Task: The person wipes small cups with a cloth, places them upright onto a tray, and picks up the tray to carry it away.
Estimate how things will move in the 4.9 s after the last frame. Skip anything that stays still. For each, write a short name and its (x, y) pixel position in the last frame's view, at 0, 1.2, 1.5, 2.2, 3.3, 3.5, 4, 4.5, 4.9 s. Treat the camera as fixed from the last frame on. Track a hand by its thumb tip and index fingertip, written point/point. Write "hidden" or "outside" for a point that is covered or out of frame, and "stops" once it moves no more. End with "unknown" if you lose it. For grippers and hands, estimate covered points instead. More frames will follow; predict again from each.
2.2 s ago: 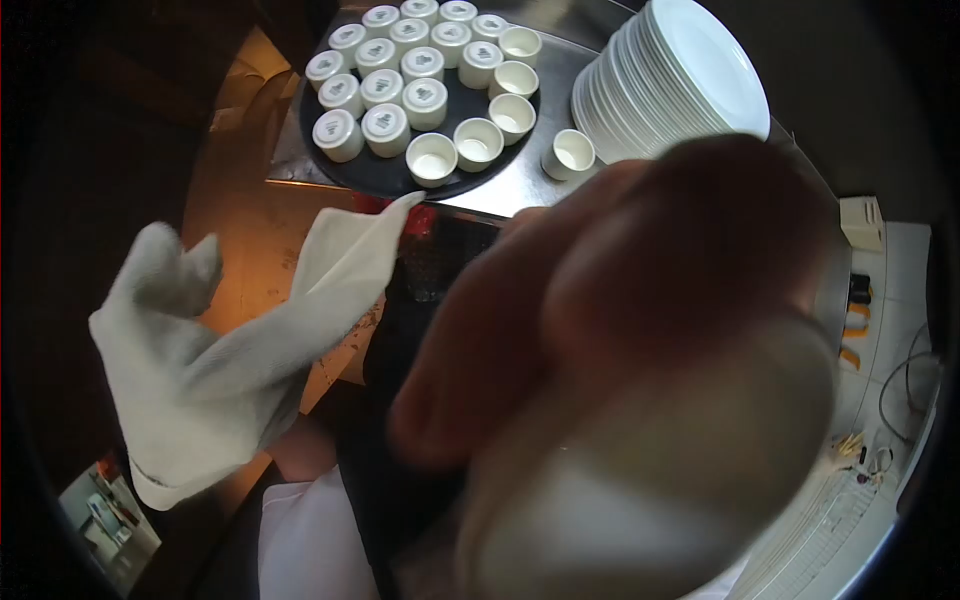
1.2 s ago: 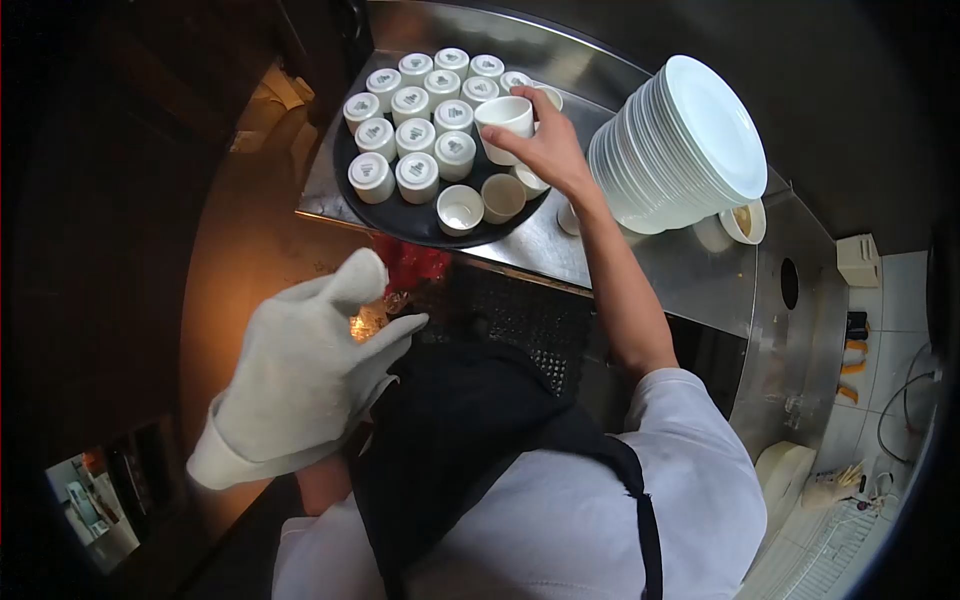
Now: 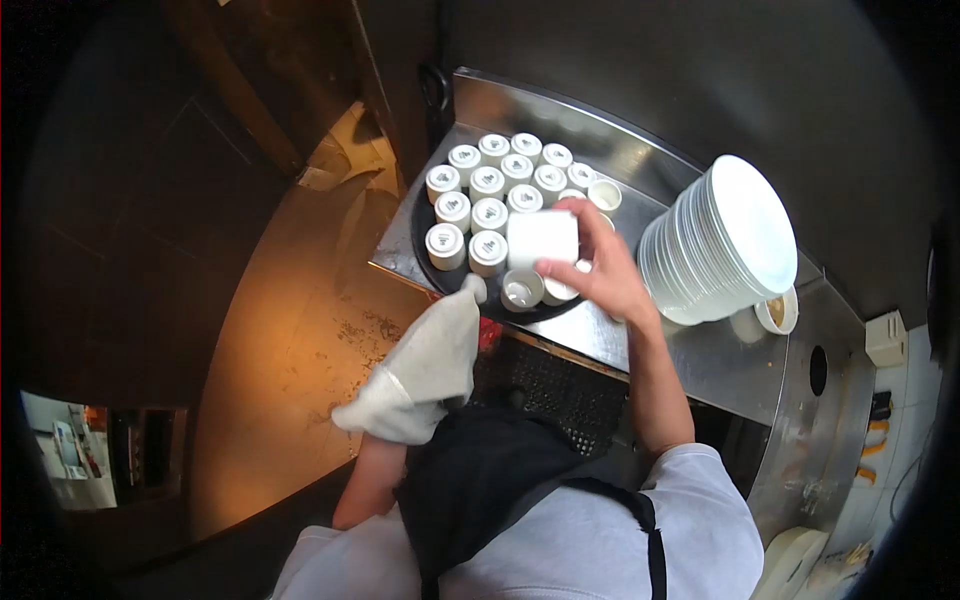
beige cloth: (420, 372) (493, 349) (512, 341) (512, 255) (387, 368) (415, 350) (428, 361) (417, 352) (453, 364)
small white cup: (542, 238) (517, 301) (512, 313) hidden hidden (528, 245) stops
small white cup: (487, 252) (487, 252) (487, 252) hidden (494, 229) (473, 276) (486, 315) (484, 325) (485, 340)
left hand: (438, 372)/(444, 343) (504, 383)/(500, 347) (509, 363)/(507, 335) (541, 245)/(527, 241) (407, 361)/(401, 335) (422, 346)/(425, 328) (439, 379)/(427, 339) (441, 360)/(428, 329) (486, 386)/(492, 353)
right hand: (540, 268)/(553, 214) (500, 337)/(497, 319) (533, 326)/(528, 306) (544, 373)/(545, 355) (488, 253)/(504, 211) (480, 281)/(493, 255) (514, 286)/(484, 316) (515, 302)/(488, 319) (502, 311)/(488, 333)

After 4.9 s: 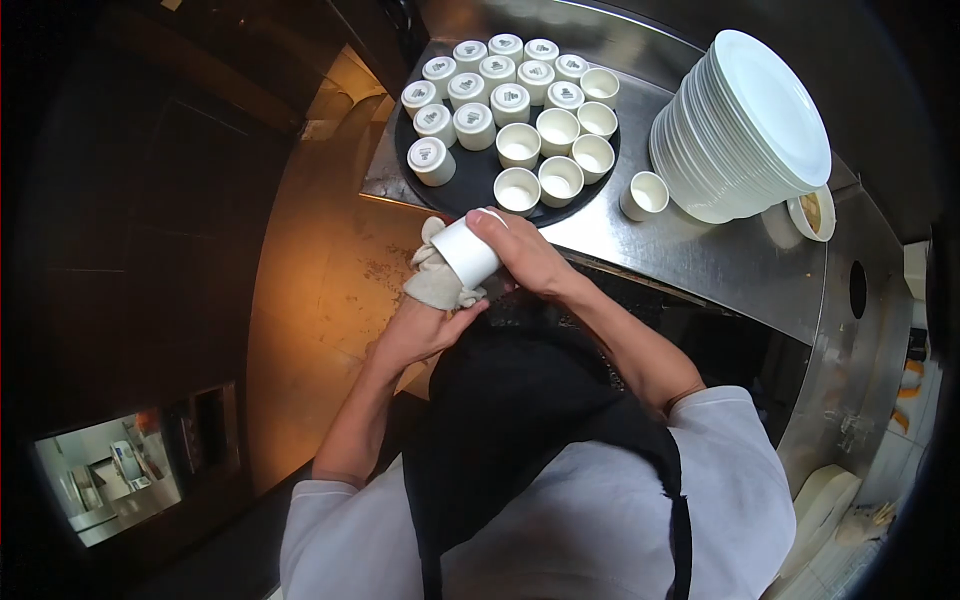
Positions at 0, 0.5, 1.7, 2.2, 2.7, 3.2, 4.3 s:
beige cloth: (435, 282) (447, 266) (473, 248) (426, 190) (339, 333) (404, 327) (428, 316)
small white cup: (468, 250) (409, 220) (466, 177) (479, 167) stops
small white cup: (430, 159) (430, 159) (430, 159) (424, 160) (418, 161) (446, 129) (475, 212)
left hand: (476, 302)/(476, 265) (441, 247)/(429, 225) (476, 193)/(458, 199) (401, 199)/(399, 169) (313, 310)/(324, 270) (414, 340)/(408, 335) (412, 325)/(411, 295)
right hand: (474, 214)/(471, 243) (506, 275)/(492, 254) (508, 312)/(509, 295) (525, 205)/(524, 197) (422, 175)/(419, 142) (445, 120)/(458, 107) (501, 184)/(461, 199)

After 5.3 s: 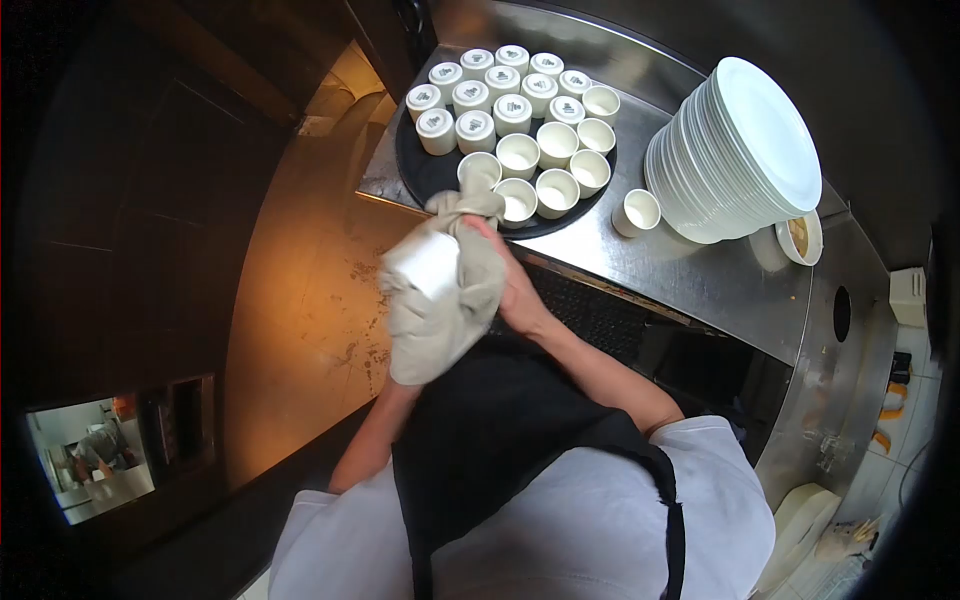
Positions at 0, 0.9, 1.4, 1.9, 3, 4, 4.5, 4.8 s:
beige cloth: (447, 307) (397, 208) (393, 167) (352, 202) (360, 216) (452, 132) (423, 117) (297, 177)
small white cup: (429, 262) (407, 168) (429, 154) stops
small white cup: (475, 132) (475, 132) (475, 132) (472, 125) (377, 182) (446, 149) (476, 138) (476, 138)
left hand: (456, 298)/(438, 267) (406, 207)/(416, 200) (400, 179)/(407, 166) (335, 210)/(348, 187) (359, 223)/(363, 193) (470, 123)/(460, 124) (408, 103)/(423, 100) (265, 160)/(286, 134)
right hand: (472, 264)/(465, 231) (433, 285)/(440, 283) (468, 132)/(483, 117) (462, 130)/(484, 111) (394, 161)/(406, 148) (460, 210)/(476, 186) (516, 112)/(523, 91) (515, 118)/(517, 95)

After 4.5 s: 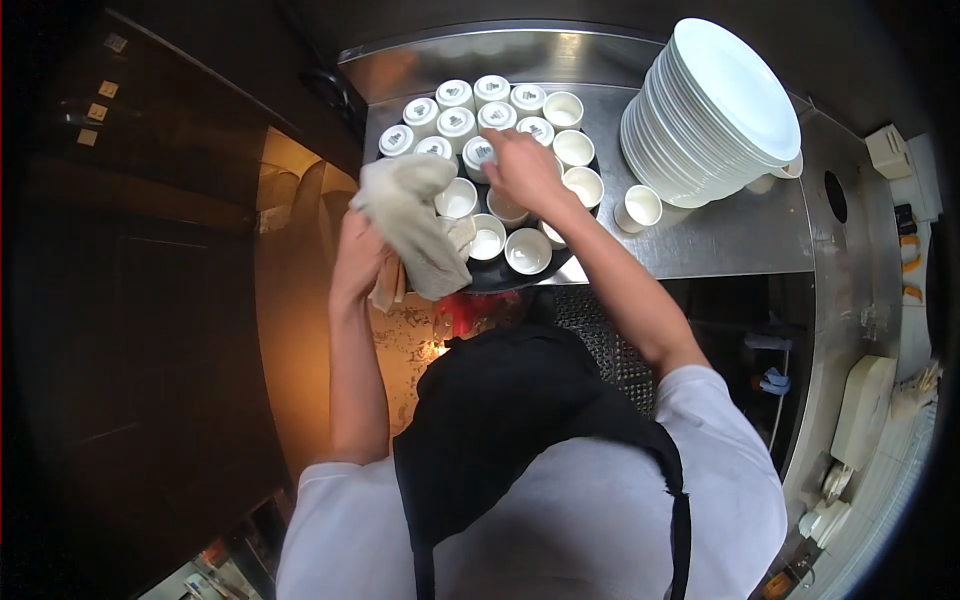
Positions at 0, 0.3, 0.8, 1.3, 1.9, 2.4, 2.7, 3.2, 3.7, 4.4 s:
beige cloth: (411, 217) (318, 338) (384, 301) (374, 358) (382, 301) (398, 295) (408, 268) (478, 201) (409, 188) (379, 291)
small white cup: (480, 157) (477, 159) (440, 182) (386, 280) (394, 264) (401, 251) (409, 223) (458, 189) (496, 163) (496, 163)
small white cup: (534, 132) (534, 132) (534, 132) (534, 132) (534, 132) (534, 132) (534, 132) (534, 132) (534, 132) (534, 95)
left hand: (389, 211)/(400, 197) (277, 339)/(278, 294) (380, 316)/(370, 282) (416, 329)/(357, 286) (388, 313)/(388, 275) (403, 309)/(403, 269) (409, 282)/(409, 249) (500, 170)/(497, 161) (424, 198)/(417, 174) (330, 285)/(350, 262)
right hand: (493, 164)/(491, 138) (489, 164)/(480, 138) (432, 210)/(449, 159) (428, 357)/(417, 323) (406, 287)/(385, 262) (429, 273)/(409, 241) (454, 244)/(444, 217) (516, 289)/(509, 263) (536, 141)/(547, 121) (527, 113)/(554, 89)

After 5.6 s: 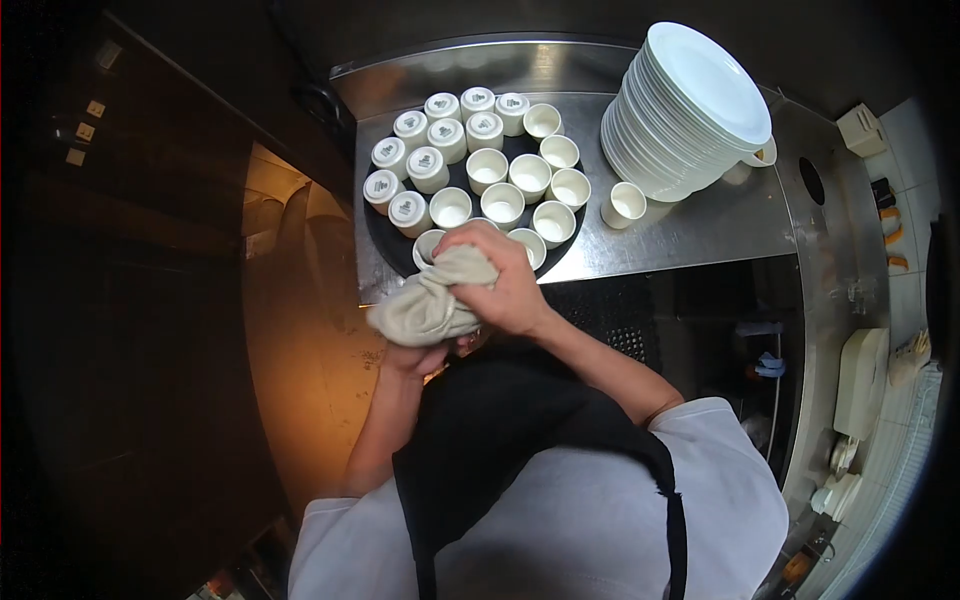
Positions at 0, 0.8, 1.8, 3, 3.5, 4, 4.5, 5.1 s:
beige cloth: (432, 300) (499, 206) (330, 348) (403, 322) (429, 253) (491, 140) (493, 140) (343, 346)
small white cup: (511, 111) hidden (507, 105) (363, 279) hidden hidden hidden hidden
left hand: (436, 314)/(452, 278) (523, 147)/(521, 142) (291, 379)/(274, 350) (373, 339)/(379, 305) (436, 280)/(434, 257) (512, 104)/(506, 89) (488, 95)/(485, 86) (328, 331)/(319, 310)
right hand: (464, 257)/(447, 241) (531, 283)/(525, 263) (510, 116)/(510, 95) (439, 285)/(434, 256) (445, 235)/(431, 226) (505, 272)/(490, 239) (561, 175)/(543, 166) (468, 112)/(475, 95)

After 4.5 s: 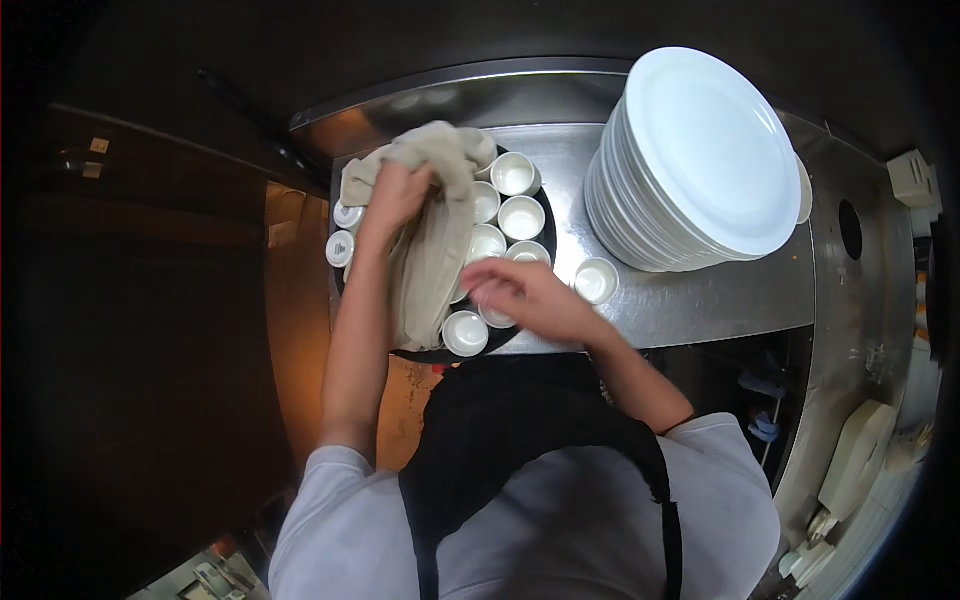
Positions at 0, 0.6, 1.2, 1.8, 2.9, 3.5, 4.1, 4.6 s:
beige cloth: (435, 217) (301, 409) (344, 376) (337, 384) (419, 223) (331, 216) (212, 405) (161, 387)
small white cup: hidden (460, 133) (387, 297) (395, 324) hidden (443, 142) stops
left hand: (427, 165)/(429, 148) (288, 397)/(283, 376) (354, 372)/(356, 348) (359, 406)/(351, 377) (446, 148)/(442, 139) (287, 227)/(287, 205) (220, 456)/(196, 433) (157, 417)/(143, 395)
right hand: (478, 294)/(465, 276) (430, 163)/(442, 137) (331, 351)/(341, 318) (362, 341)/(352, 325) (427, 328)/(427, 303) (454, 228)/(454, 211) (431, 197)/(440, 156) (427, 180)/(455, 140)

